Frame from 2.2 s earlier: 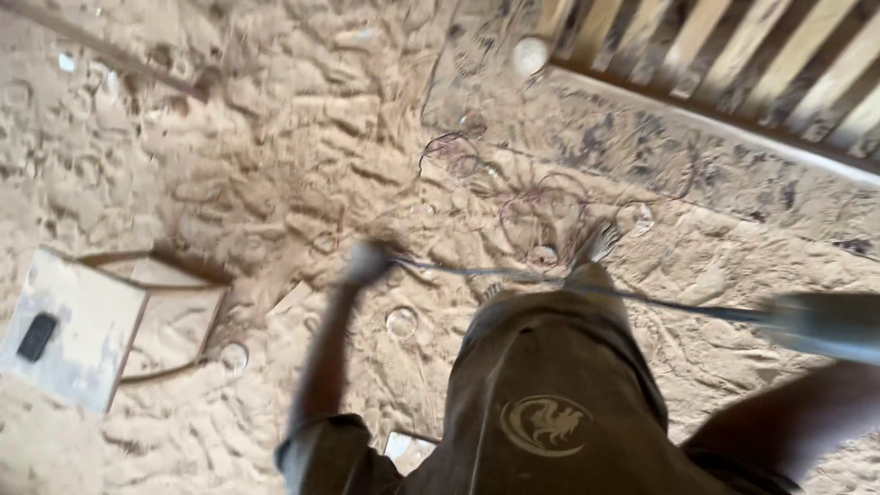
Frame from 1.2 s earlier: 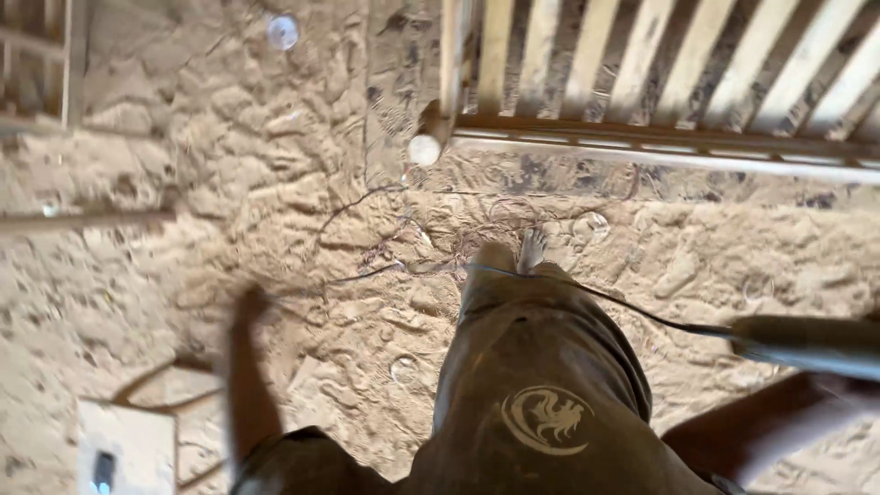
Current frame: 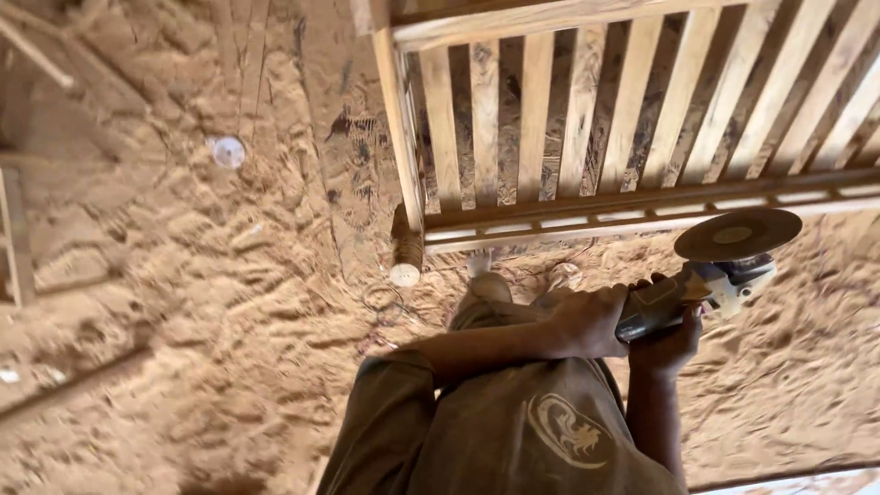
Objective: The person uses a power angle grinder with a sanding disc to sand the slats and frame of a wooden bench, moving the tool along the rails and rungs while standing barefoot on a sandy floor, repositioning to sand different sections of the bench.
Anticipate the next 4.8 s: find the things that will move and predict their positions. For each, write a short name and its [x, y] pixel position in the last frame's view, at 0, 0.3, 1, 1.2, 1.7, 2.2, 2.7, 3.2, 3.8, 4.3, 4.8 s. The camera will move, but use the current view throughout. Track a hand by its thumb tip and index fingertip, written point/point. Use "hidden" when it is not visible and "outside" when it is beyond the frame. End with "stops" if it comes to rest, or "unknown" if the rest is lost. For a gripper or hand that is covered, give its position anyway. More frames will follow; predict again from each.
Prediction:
angle grinder with blue sanding disc: [704, 281] [715, 232] [688, 196] [682, 193] [623, 215] [634, 182] [593, 143] [552, 127] [475, 82] [472, 76] [489, 116]
black power cord: [399, 305] [435, 299] [581, 321] [578, 322] [553, 337] [522, 327] [564, 275] [539, 247] [531, 229] [527, 226] [540, 231]
left hand: [627, 351]/[619, 297] [659, 314]/[635, 267] [710, 267]/[664, 254] [712, 265]/[659, 254] [665, 279]/[622, 271] [675, 249]/[638, 245] [648, 190]/[615, 197] [616, 163]/[580, 161] [541, 107]/[507, 104] [539, 99]/[506, 97] [560, 129]/[534, 123]
right hand: [697, 309]/[683, 272] [717, 254]/[693, 227] [706, 211]/[690, 202] [691, 210]/[680, 196] [638, 223]/[636, 221] [650, 195]/[647, 189] [611, 149]/[610, 142] [570, 158]/[557, 137] [488, 115]/[477, 97] [483, 109]/[472, 88] [505, 142]/[492, 122]

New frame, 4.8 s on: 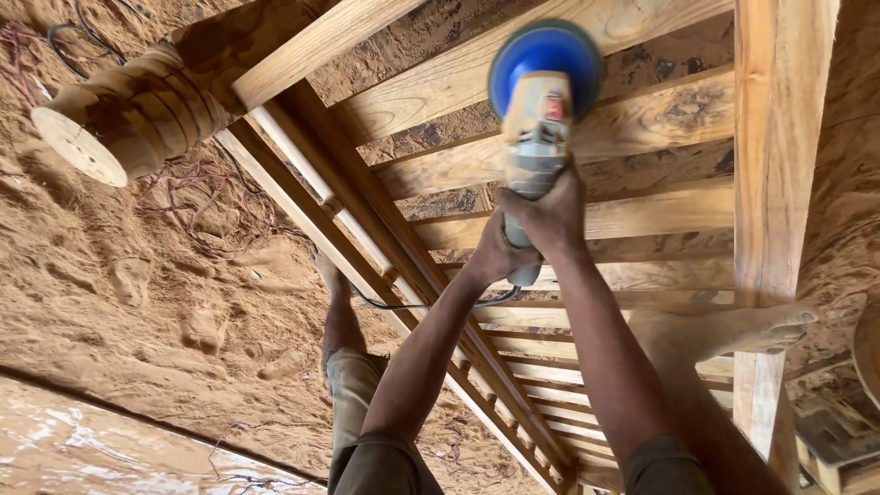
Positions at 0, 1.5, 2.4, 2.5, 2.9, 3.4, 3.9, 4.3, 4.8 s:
angle grinder with blue sanding disc: [539, 131] [614, 83] [635, 108] [616, 108] [541, 135] [608, 106] [624, 77] [551, 93] [497, 125]
black power cord: [385, 305] [374, 300] [373, 301] [373, 302] [376, 308] [374, 302] stops
left hand: [544, 254]/[541, 204] [586, 220]/[582, 147] [598, 233]/[588, 170] [583, 237]/[578, 179] [544, 251]/[543, 200] [574, 239]/[570, 178] [597, 214]/[589, 143] [556, 220]/[546, 162] [524, 234]/[521, 190]
right hand: [504, 190]/[531, 148] [554, 134]/[592, 91] [570, 154]/[603, 116] [549, 161]/[587, 122] [499, 183]/[526, 148] [545, 156]/[576, 120] [562, 124]/[617, 76] [505, 151]/[539, 108] [466, 178]/[493, 139]

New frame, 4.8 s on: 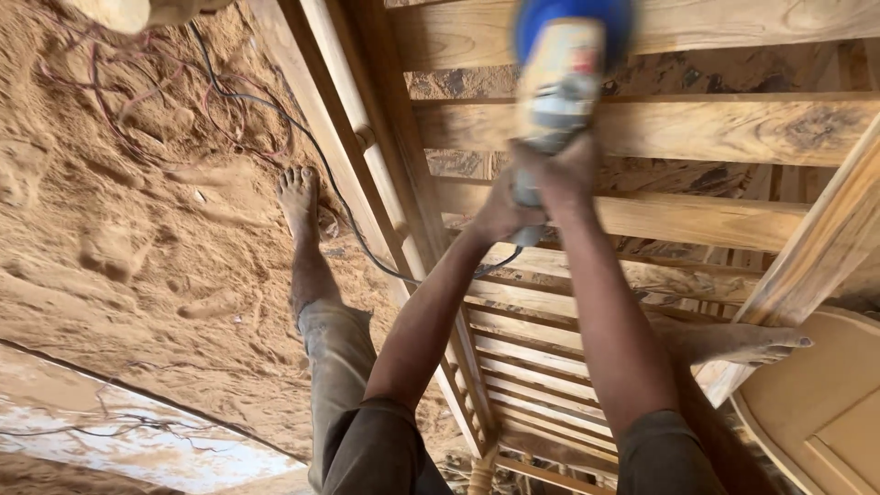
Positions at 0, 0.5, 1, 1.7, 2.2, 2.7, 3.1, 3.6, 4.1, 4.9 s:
angle grinder with blue sanding disc: [561, 89] [585, 83] [654, 96] [548, 83] [614, 78] [614, 76] [663, 88] [565, 152] [579, 155] [495, 59]
black power cord: [371, 257] [375, 259] [375, 265] [371, 265] [384, 260] [376, 265] [389, 261] [374, 274] [362, 273] [373, 272]
left hand: [555, 216]/[558, 168] [567, 210]/[566, 159] [609, 227]/[612, 171] [554, 209]/[549, 157] [591, 205]/[590, 154] [595, 204]/[589, 147] [617, 212]/[616, 148] [549, 261]/[549, 218] [555, 258]/[536, 211] [525, 173]/[504, 132]
right hand: [518, 142]/[552, 105] [531, 133]/[568, 100] [583, 141]/[658, 100] [509, 141]/[553, 100] [551, 118]/[627, 72] [551, 124]/[626, 81] [593, 129]/[701, 76] [516, 200]/[537, 163] [518, 197]/[553, 151] [459, 112]/[499, 56]

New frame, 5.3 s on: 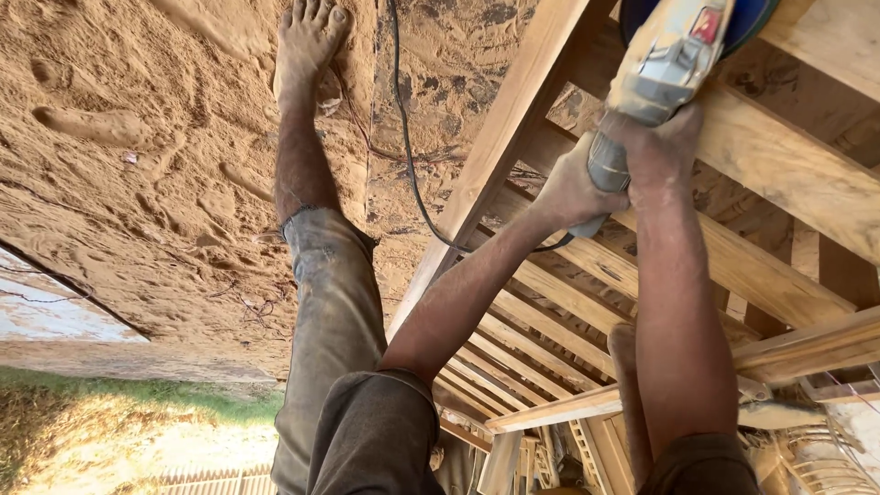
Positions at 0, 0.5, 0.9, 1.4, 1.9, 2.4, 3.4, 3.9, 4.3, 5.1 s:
angle grinder with blue sanding disc: [664, 66] [760, 130] [680, 44] [739, 70] [725, 128] [672, 71] [672, 61] [848, 147] [648, 60] outside
black power cord: [419, 203] [418, 199] [410, 191] [413, 189] [413, 192] [414, 190] [416, 191] [416, 183] [423, 187] [456, 181]
left hand: [629, 201]/[617, 148] [670, 236]/[655, 178] [645, 185]/[629, 128] [653, 197]/[640, 140] [647, 240]/[639, 186] [629, 205]/[620, 148] [644, 201]/[626, 139] [721, 239]/[721, 186] [626, 196]/[616, 141] [750, 268]/[751, 205]
right hand: [605, 117]/[655, 76] [680, 148]/[729, 113] [621, 96]/[673, 55] [661, 106]/[716, 76] [651, 157]/[684, 132] [613, 123]/[653, 87] [615, 124]/[650, 83] [760, 159]/[840, 155] [605, 118]/[635, 84] [825, 201]/[858, 173]

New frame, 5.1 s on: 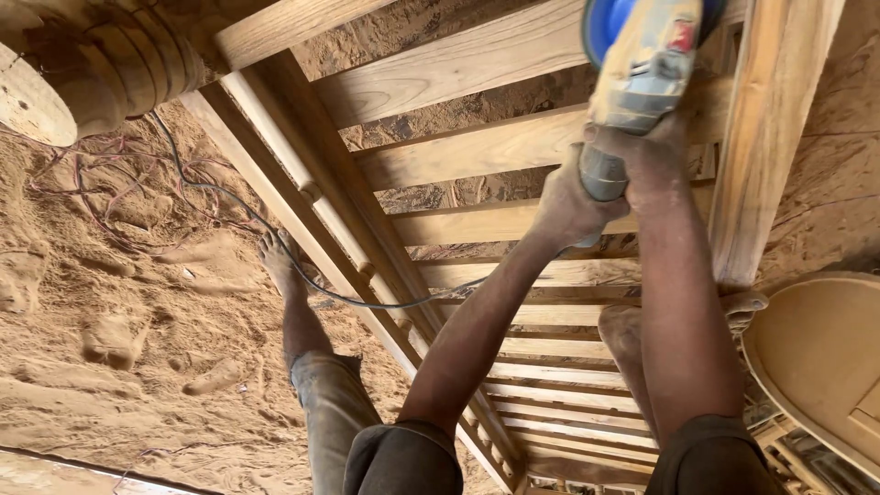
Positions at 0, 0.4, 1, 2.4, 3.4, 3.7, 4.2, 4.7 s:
angle grinder with blue sanding disc: [642, 80] [463, 140] [436, 127] [476, 189] [460, 185] [530, 178] [495, 176] [454, 170]
black power cord: [337, 297] [350, 305] [340, 310] [372, 323] [410, 330] [415, 332] [412, 333] [404, 339]
left hand: [626, 204]/[593, 158] [500, 225]/[475, 185] [489, 216]/[463, 179] [511, 281]/[484, 247] [510, 268]/[488, 234] [549, 274]/[522, 236] [529, 265]/[504, 234] [495, 253]/[473, 223]
right hand: [588, 135]/[613, 94] [440, 188]/[448, 165] [422, 179]/[433, 149] [467, 232]/[476, 203] [453, 230]/[478, 185] [500, 224]/[530, 176] [478, 226]/[510, 173] [447, 209]/[479, 166]

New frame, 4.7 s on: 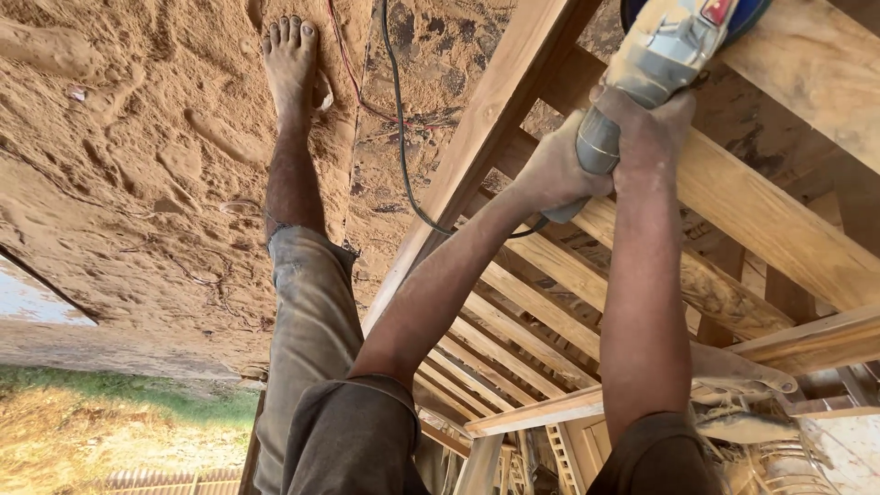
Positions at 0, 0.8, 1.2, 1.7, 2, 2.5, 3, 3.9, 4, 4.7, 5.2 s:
angle grinder with blue sanding disc: [660, 58] [704, 134] [677, 98] [755, 184] [639, 76] [809, 183] [733, 167] [787, 183] [814, 216] [809, 206] [675, 95]
black power cord: [411, 199] [422, 199] [418, 197] [424, 189] [415, 192] [423, 182] [417, 183] [412, 167] [412, 162] [418, 167] [423, 167]
left hand: [613, 187]/[605, 136] [630, 241]/[621, 191] [613, 221]/[606, 167] [647, 265]/[647, 214] [613, 207]/[601, 152] [679, 255]/[676, 203] [648, 261]/[646, 205] [671, 257]/[671, 207] [685, 271]/[693, 218] [689, 268]/[691, 227] [613, 211]/[611, 169]
right hand: [608, 96]/[662, 78] [630, 164]/[688, 142] [608, 139]/[652, 112] [676, 191]/[730, 164] [592, 126]/[634, 94] [720, 184]/[775, 161] [663, 187]/[731, 170] [718, 191]/[767, 176] [744, 209]/[785, 189] [751, 204]/[799, 188] [622, 128]/[645, 108]

